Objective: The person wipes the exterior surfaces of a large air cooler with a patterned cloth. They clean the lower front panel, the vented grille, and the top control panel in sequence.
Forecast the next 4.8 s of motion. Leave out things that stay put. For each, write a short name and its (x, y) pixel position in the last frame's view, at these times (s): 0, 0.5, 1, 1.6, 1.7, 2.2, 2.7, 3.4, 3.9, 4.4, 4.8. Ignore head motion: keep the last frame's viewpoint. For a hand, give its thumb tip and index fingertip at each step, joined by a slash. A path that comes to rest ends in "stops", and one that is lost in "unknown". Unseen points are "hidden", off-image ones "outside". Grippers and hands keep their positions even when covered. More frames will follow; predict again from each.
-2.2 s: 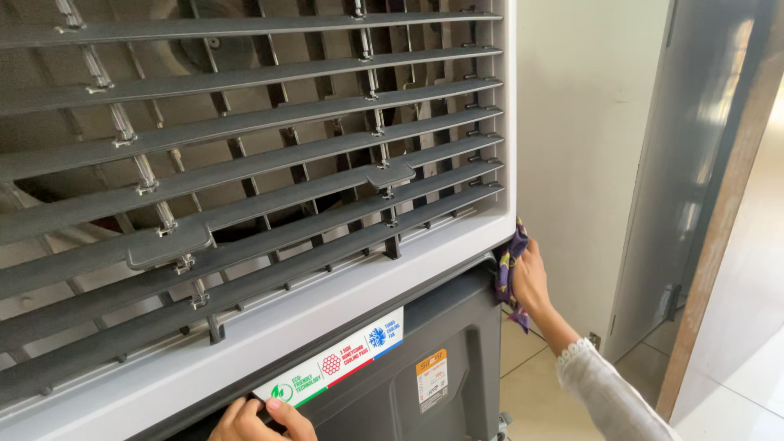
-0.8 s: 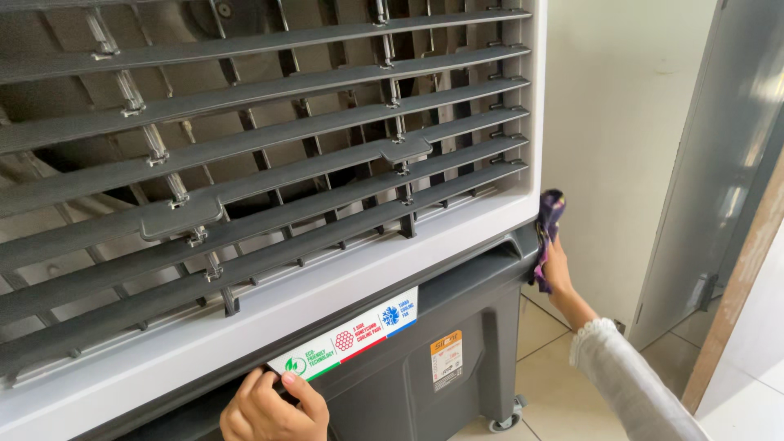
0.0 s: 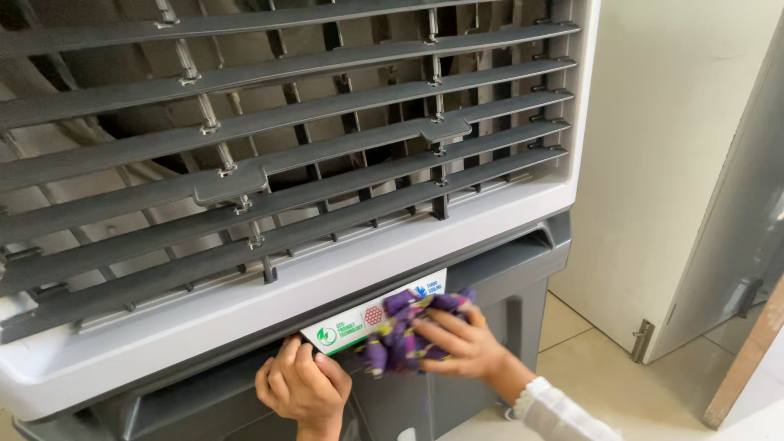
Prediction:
purple floral cloth: (410, 328) (495, 265) (510, 269) (449, 235) (461, 233) (489, 216) (440, 236) (415, 238) (328, 272) (410, 246) (310, 285)
right hand: (428, 355)/(423, 359) (496, 294)/(505, 256) (525, 293)/(528, 275) (442, 261)/(455, 220) (465, 251)/(473, 211) (482, 214)/(502, 194) (425, 252)/(443, 231) (375, 266)/(393, 234) (311, 308)/(321, 271) (390, 260)/(409, 237) (270, 315)/(293, 284)

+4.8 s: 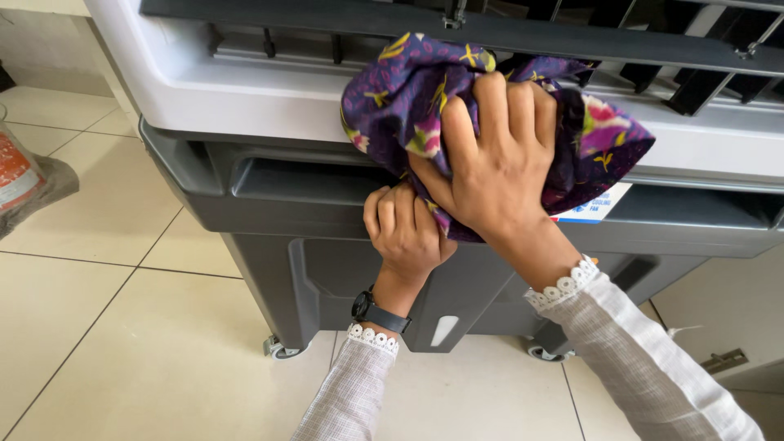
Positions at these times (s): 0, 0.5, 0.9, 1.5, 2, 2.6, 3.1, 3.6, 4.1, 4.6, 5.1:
purple floral cloth: (478, 129) (663, 142) (491, 123) (658, 124) (475, 130) outside (685, 222) (637, 218) (460, 210) (773, 232) (445, 229)
left hand: (447, 202)/(425, 192) (441, 199)/(435, 189) (436, 202)/(428, 189) (437, 197)/(430, 187) (440, 203)/(422, 192) (426, 197)/(422, 186) (427, 196)/(421, 184) (425, 196)/(421, 183) (412, 218)/(409, 184) (434, 224)/(419, 181) (429, 233)/(420, 183)
right hand: (411, 144)/(460, 117) (644, 164)/(699, 149) (432, 145)/(478, 118) (593, 141)/(655, 121) (440, 161)/(445, 133) (769, 203)/outside (640, 231)/(676, 215) (590, 237)/(616, 217) (427, 246)/(427, 231) (722, 247)/outside (419, 270)/(422, 248)

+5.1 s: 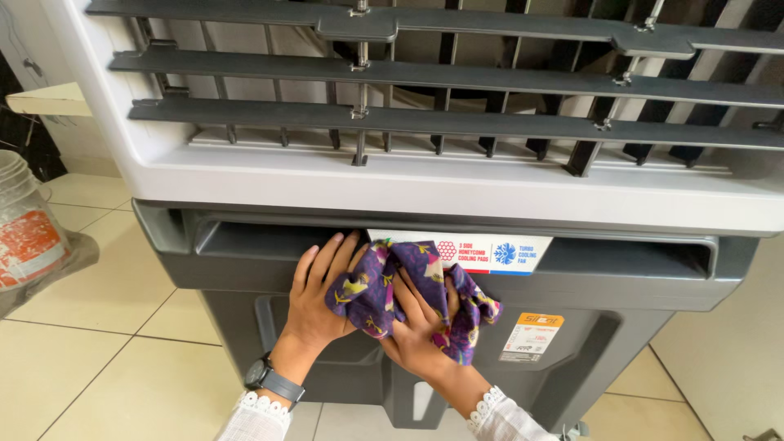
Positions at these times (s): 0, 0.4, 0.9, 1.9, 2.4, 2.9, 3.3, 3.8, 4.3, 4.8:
purple floral cloth: (407, 292) (521, 290) (320, 275) (385, 297) (393, 210) (498, 213) (379, 197) (520, 206) (572, 198) (723, 215)
left hand: (380, 294)/(368, 249) (280, 276)/(279, 237) (296, 272)/(270, 238) (459, 392)/(459, 364) (418, 254)/(460, 196) (542, 241)/(570, 196) (446, 212)/(441, 164) (556, 235)/(594, 182) (599, 212)/(640, 202) (779, 237)/outside
right hand: (383, 332)/(383, 310) (476, 309)/(501, 276) (281, 308)/(285, 260) (404, 307)/(381, 296) (613, 207)/(592, 181) outside outside/(772, 151) outside outside outside

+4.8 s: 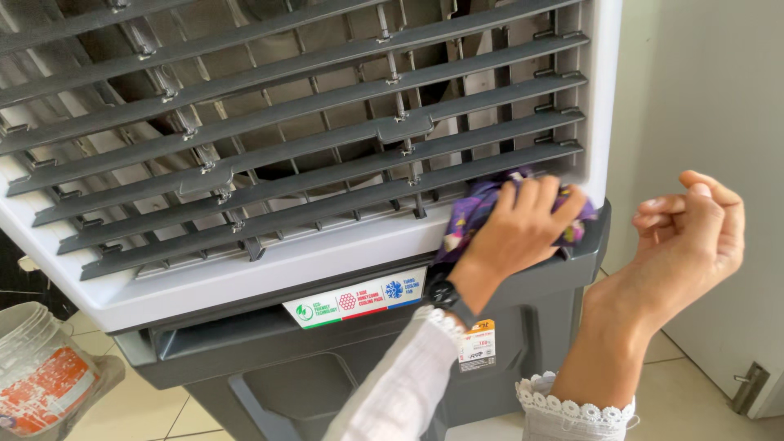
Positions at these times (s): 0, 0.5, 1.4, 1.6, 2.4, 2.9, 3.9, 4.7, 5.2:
purple floral cloth: (512, 214) (243, 283) (136, 307) (98, 312) (117, 350) (113, 336) (195, 349) (218, 349) (122, 399)
left hand: (560, 218)/(567, 186) (281, 296)/(282, 286) (192, 282)/(169, 271) (132, 298)/(103, 285) (116, 361)/(97, 344) (92, 337)/(90, 334) (249, 350)/(242, 323) (287, 338)/(272, 324) (187, 385)/(176, 370)
right hand: (701, 198)/(686, 188) (405, 193)/(393, 195) (280, 252)/(278, 249) (281, 251)/(278, 245) (280, 253)/(277, 245) (283, 254)/(280, 246) (286, 254)/(284, 248) stops

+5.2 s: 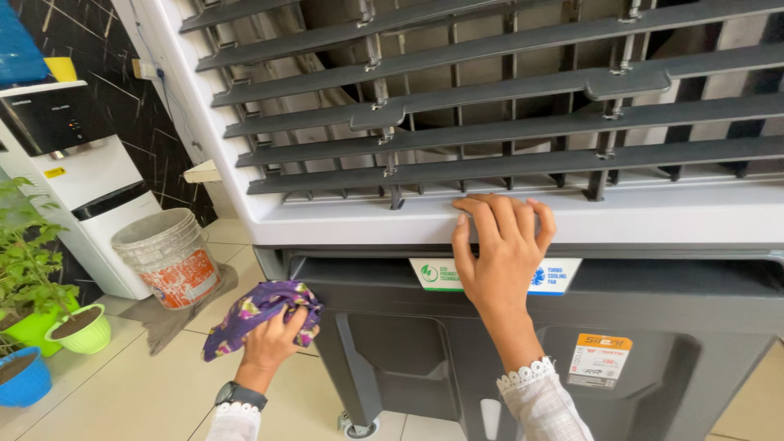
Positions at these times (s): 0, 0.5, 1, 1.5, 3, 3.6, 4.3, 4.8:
purple floral cloth: (265, 315) (408, 301) (283, 292) (386, 301) (271, 270) (383, 293) (400, 278) (564, 300)
left hand: (313, 318)/(308, 303) (465, 315)/(454, 285) (322, 291)/(301, 274) (441, 299)/(423, 282) (260, 268)/(255, 267) (456, 282)/(428, 261) (459, 305)/(433, 272) (600, 350)/(636, 316)
right hand: (462, 213)/(460, 204) (472, 210)/(461, 209) (467, 214)/(457, 209) (464, 216)/(455, 210) (466, 216)/(455, 211) (473, 210)/(459, 209) (563, 182)/(557, 176) (550, 200)/(543, 197)

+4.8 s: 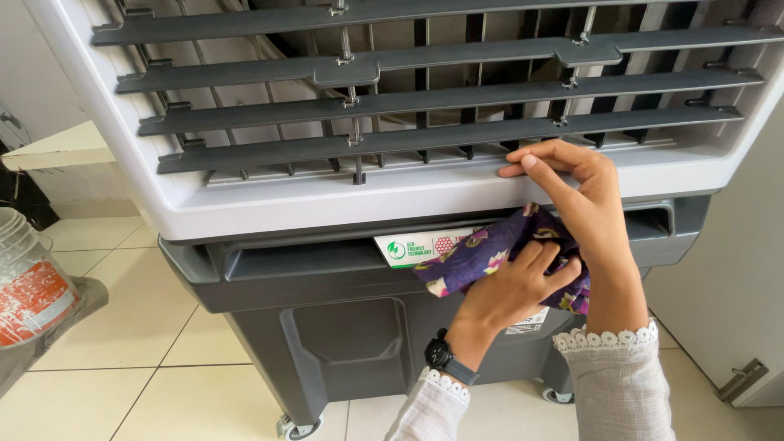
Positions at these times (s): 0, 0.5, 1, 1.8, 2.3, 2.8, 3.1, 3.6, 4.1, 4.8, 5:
purple floral cloth: (512, 257) (239, 290) (491, 271) (161, 273) (198, 309) (375, 313) (419, 318) (220, 332) (284, 390) (282, 382) (275, 373)
left hand: (543, 298)/(575, 263) (304, 295)/(282, 280) (521, 282)/(540, 262) (164, 244)/(117, 260) (189, 304)/(194, 301) (406, 299)/(385, 295) (440, 328)/(449, 316) (260, 308)/(221, 310) (312, 370)/(305, 371) (319, 369)/(306, 376) (315, 355)/(298, 367)
right hand: (524, 159)/(514, 157) (520, 177)/(508, 172) (515, 168)/(508, 159) (511, 153)/(504, 152) (505, 157)/(501, 157) (501, 157)/(499, 158) (501, 159)/(501, 161) (499, 159)/(495, 168) stops

